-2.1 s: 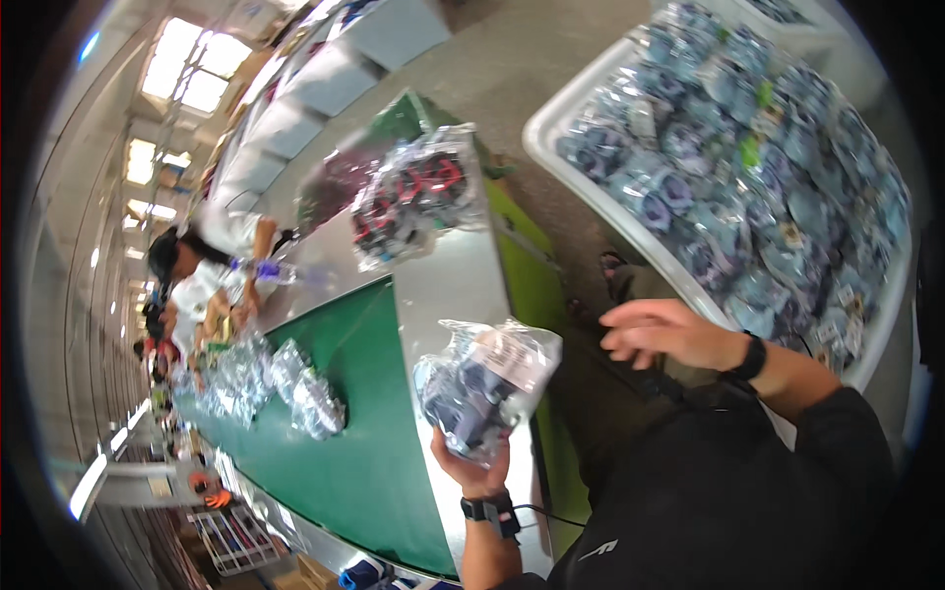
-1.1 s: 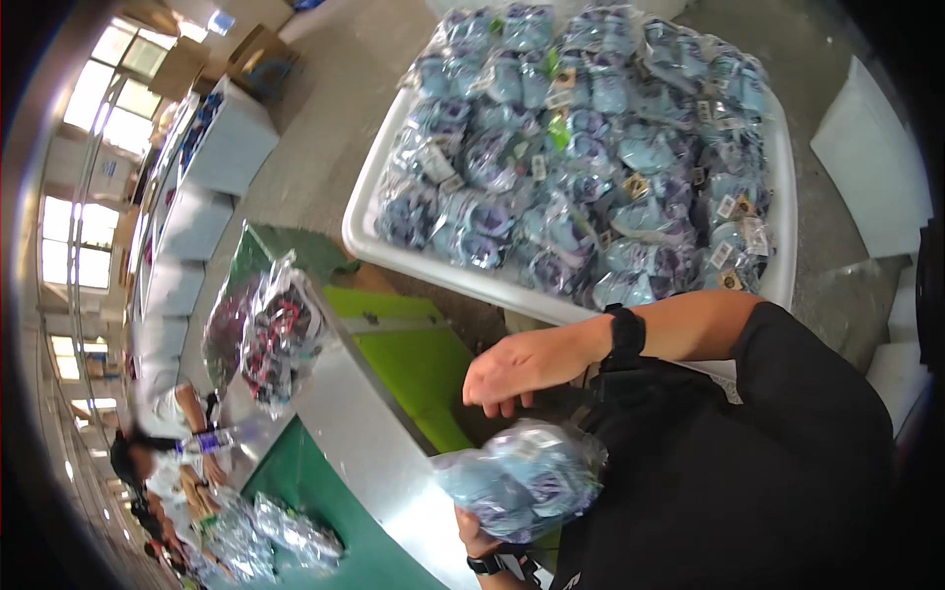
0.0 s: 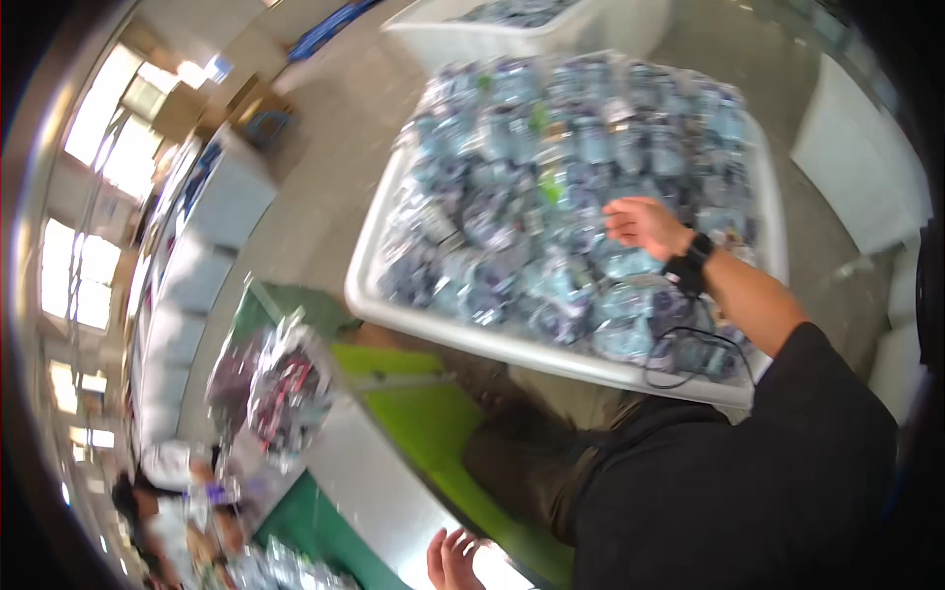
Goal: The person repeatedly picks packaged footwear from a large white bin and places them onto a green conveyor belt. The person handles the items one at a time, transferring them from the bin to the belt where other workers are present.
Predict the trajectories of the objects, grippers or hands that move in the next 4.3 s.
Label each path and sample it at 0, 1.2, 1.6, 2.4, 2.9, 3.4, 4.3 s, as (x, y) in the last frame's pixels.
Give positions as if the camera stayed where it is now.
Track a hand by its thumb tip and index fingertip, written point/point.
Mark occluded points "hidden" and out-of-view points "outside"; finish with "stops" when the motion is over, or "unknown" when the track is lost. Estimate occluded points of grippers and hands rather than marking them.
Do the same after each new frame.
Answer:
bagged pair of light blue shoes: hidden (340, 556) (393, 545) (477, 511) (580, 447) (723, 159) (723, 159)
left hand: (445, 545)/(441, 528) (352, 571)/(359, 574) (405, 580)/(384, 583) (450, 554)/(444, 521) (516, 499)/(498, 458) (493, 510)/(481, 485) (392, 561)/(384, 552)
right hand: (618, 202)/(612, 212) (549, 313)/(550, 318) (541, 351)/(542, 356) (525, 418)/(520, 423) (563, 395)/(568, 396) (751, 188)/(758, 192) (510, 348)/(503, 343)

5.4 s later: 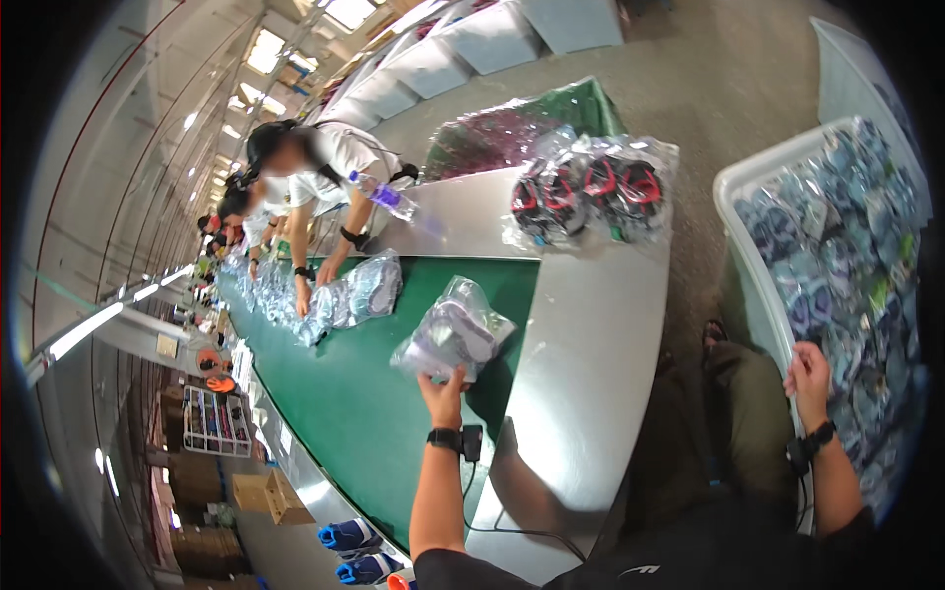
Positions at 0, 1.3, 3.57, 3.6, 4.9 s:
bagged pair of light blue shoes: (452, 333) (724, 503) (824, 172) (822, 172) (816, 177)
left hand: (462, 367)/(443, 361) (625, 520)/(623, 440) (570, 469)/(570, 461) (570, 467)/(572, 460) (598, 434)/(597, 421)
right hand: (797, 359)/(796, 349) (744, 412)/(724, 414) (802, 185)/(798, 167) (804, 184)/(799, 167) (739, 277)/(740, 265)

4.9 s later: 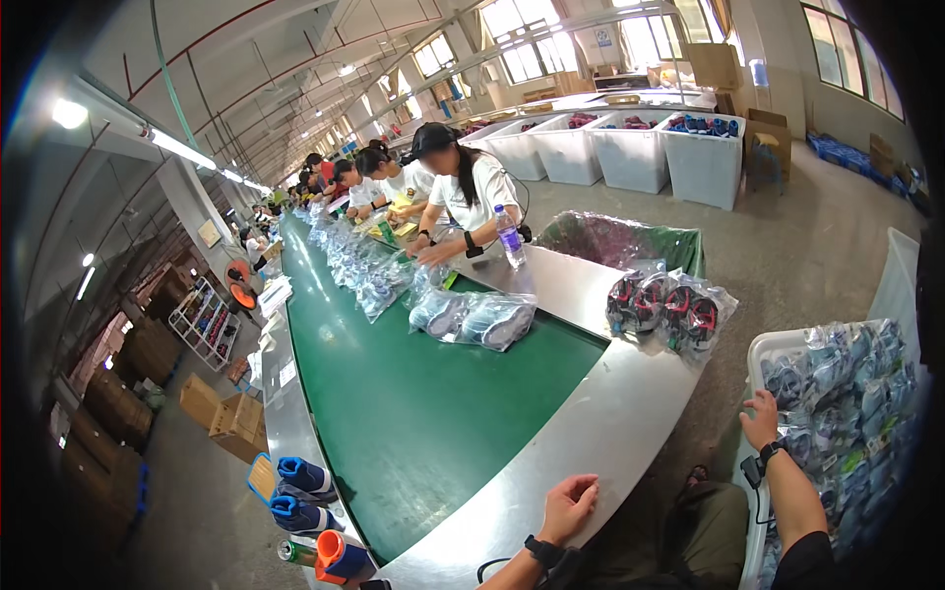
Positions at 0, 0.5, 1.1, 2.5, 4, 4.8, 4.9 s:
bagged pair of light blue shoes: (498, 319) (498, 319) (498, 319) (498, 319) (498, 319) (548, 347) (560, 361)
left hand: (593, 487)/(595, 479) (592, 488)/(595, 479) (587, 491)/(589, 481) (587, 492)/(590, 481) (534, 413)/(532, 398) (533, 368)/(519, 368) (542, 391)/(522, 379)

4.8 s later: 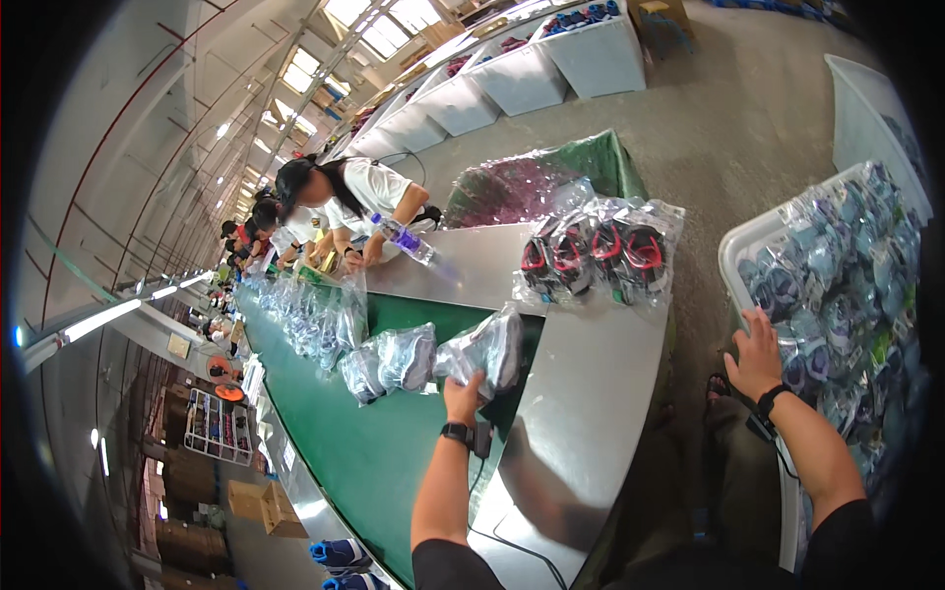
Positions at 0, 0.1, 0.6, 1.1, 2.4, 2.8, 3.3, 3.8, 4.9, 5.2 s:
bagged pair of light blue shoes: (481, 351) (493, 370) (572, 430) (659, 511) (851, 290) stops
bagged pair of light blue shoes: (405, 357) (405, 357) (405, 357) (405, 357) (405, 357) (431, 364) (445, 367) (510, 422) (674, 560) (754, 489)
left hand: (482, 372)/(471, 374) (496, 397)/(472, 391) (535, 443)/(502, 417) (631, 524)/(635, 466) (528, 464)/(527, 447) (419, 382)/(400, 377) (439, 386)/(406, 387) (487, 454)/(462, 435) (636, 552)/(654, 487) (633, 505)/(630, 463)
right hand: (731, 358)/(740, 341) (730, 356)/(739, 338) (726, 358)/(735, 340) (726, 433)/(712, 439) (777, 396)/(777, 390) (778, 410)/(781, 408) (779, 409)/(782, 409) (774, 406)/(777, 404) (701, 508)/(689, 508) (813, 454)/(797, 455)

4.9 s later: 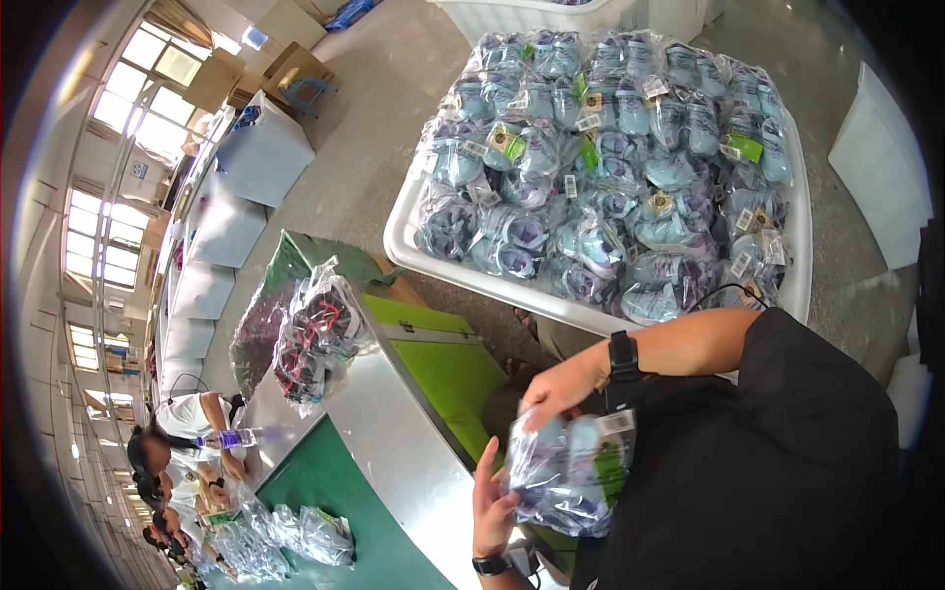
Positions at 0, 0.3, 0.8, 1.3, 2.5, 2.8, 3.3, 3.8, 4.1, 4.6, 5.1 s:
bagged pair of light blue shoes: (569, 469) (567, 366) (589, 159) stops
bagged pair of light blue shoes: (325, 537) (325, 537) (325, 537) (325, 537) (412, 508) (403, 505) (504, 477) (607, 414) (659, 191) hidden hidden
bagged pair of light blue shoes: (286, 527) (286, 527) (286, 527) (286, 527) (286, 527) (286, 527) (286, 527) (286, 527) (286, 527) (286, 527) (308, 518)
left hand: (514, 499)/(490, 444) (482, 471)/(451, 448) (469, 491)/(458, 475) (395, 514)/(382, 508) (408, 555)/(396, 545) (400, 535)/(388, 528) (451, 510)/(453, 468) (524, 456)/(498, 419) (489, 467)/(478, 444) (433, 500)/(422, 486) (336, 524)/(327, 529)
right hand: (524, 427)/(534, 429) (576, 297)/(573, 309) (588, 240)/(584, 249) (547, 328)/(547, 324) (543, 334)/(546, 331) (542, 334)/(543, 332) (522, 365)/(522, 369) (583, 360)/(589, 364) (703, 201)/(687, 209) (579, 304)/(575, 309) (562, 331)/(562, 326)

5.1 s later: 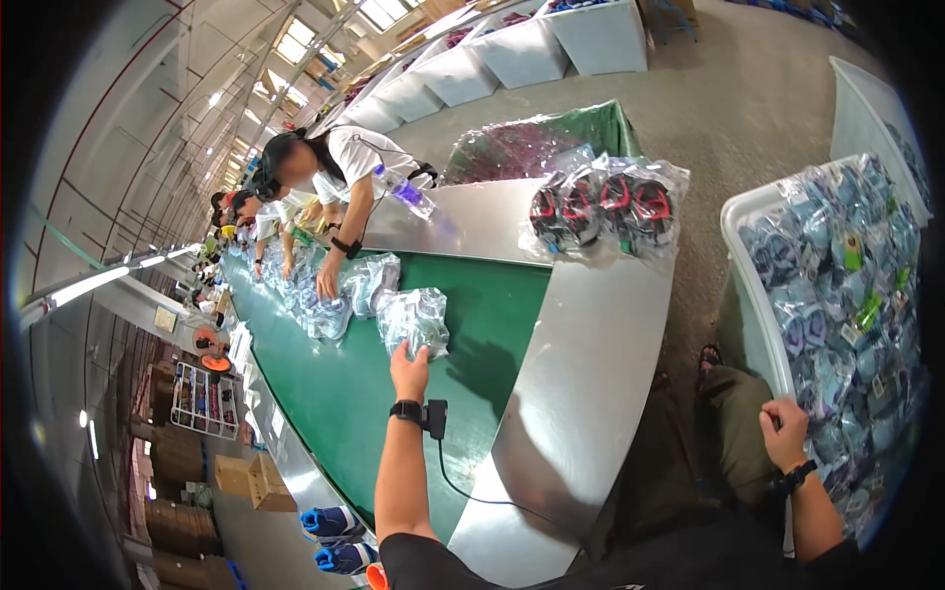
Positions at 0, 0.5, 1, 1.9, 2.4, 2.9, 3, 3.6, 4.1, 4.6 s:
bagged pair of light blue shoes: (413, 322) (441, 323) (481, 346) (559, 400) (661, 486) (790, 488) (852, 468) hidden hidden hidden
left hand: (424, 347)/(407, 341) (417, 335)/(388, 344) (474, 384)/(444, 366) (512, 410)/(521, 390) (627, 463)/(644, 429) (699, 465)/(708, 434) (687, 458)/(694, 430) (636, 446)/(641, 421) (504, 426)/(505, 406) (421, 346)/(409, 341)
right hand: (767, 414)/(771, 411) (767, 417)/(770, 416) (765, 413)/(768, 412) (760, 422)/(759, 418) (757, 423)/(737, 424) (836, 462)/(824, 455) unknown

